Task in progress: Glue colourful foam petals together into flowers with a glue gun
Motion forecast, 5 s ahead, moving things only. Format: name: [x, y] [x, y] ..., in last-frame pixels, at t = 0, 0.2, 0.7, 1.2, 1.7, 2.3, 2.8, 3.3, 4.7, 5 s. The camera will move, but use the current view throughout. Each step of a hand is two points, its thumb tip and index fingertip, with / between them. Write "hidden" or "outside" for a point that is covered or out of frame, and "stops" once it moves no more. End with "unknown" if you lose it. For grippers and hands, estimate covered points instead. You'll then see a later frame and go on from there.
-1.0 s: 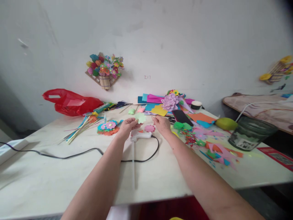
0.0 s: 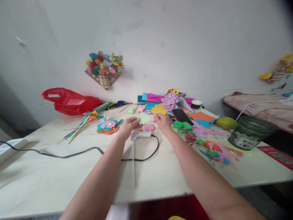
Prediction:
left hand: [141, 120]/[140, 123] [141, 120]/[139, 123] [142, 121]/[141, 123] [143, 121]/[142, 123] [143, 121]/[141, 123] [143, 121]/[141, 121] [144, 122]/[141, 123] [145, 122]/[142, 124] [146, 121]/[142, 125] [143, 118]/[142, 125]
right hand: [154, 114]/[154, 118] [154, 115]/[152, 116] [149, 116]/[147, 115] [147, 117]/[145, 116] [148, 115]/[146, 114] [150, 116]/[149, 119] [148, 117]/[147, 120] [146, 118]/[150, 121] stops

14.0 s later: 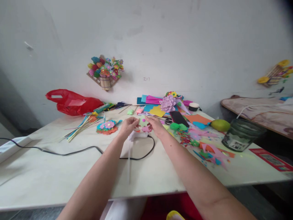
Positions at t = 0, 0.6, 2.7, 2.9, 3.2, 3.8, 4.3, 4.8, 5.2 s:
light green foam flower: [143, 122] [143, 122] [110, 116] [108, 118] [107, 124] stops
blue foam flower: [119, 121] [119, 121] [119, 121] [119, 121] [119, 121] [119, 121] [119, 122] [121, 115] [140, 118]
left hand: [140, 119]/[139, 123] [141, 120]/[139, 124] [107, 118]/[106, 119] [105, 119]/[106, 121] [105, 123]/[104, 123] [115, 123]/[114, 122] [119, 127]/[121, 128] [117, 117]/[119, 115] [129, 119]/[133, 118]

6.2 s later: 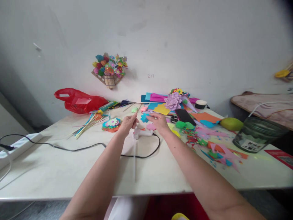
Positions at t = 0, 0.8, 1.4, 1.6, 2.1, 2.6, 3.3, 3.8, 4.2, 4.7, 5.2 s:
left hand: [137, 113]/[139, 123] [143, 118]/[142, 123] [145, 119]/[143, 123] [145, 119]/[143, 123] [144, 117]/[143, 124] [146, 118]/[142, 124] [145, 117]/[144, 122] [144, 115]/[142, 121] [144, 116]/[142, 122] [145, 117]/[141, 122] [143, 116]/[140, 121]

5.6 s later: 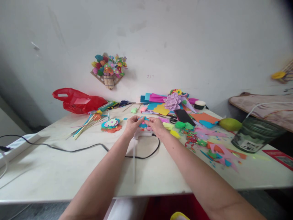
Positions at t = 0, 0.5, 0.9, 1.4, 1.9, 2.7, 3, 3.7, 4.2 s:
blue foam flower: [144, 123] [144, 120] [144, 120] [124, 114] [114, 122] stops
left hand: [144, 118]/[142, 121] [141, 116]/[141, 121] [140, 118]/[140, 120] [121, 113]/[121, 115] unknown
right hand: [144, 120]/[145, 123] [143, 122]/[146, 125] [143, 121]/[145, 125] [147, 119]/[148, 123] [149, 117]/[150, 121] [155, 114]/[155, 117] [165, 111]/[166, 112] [159, 122]/[158, 123] [160, 119]/[160, 121]

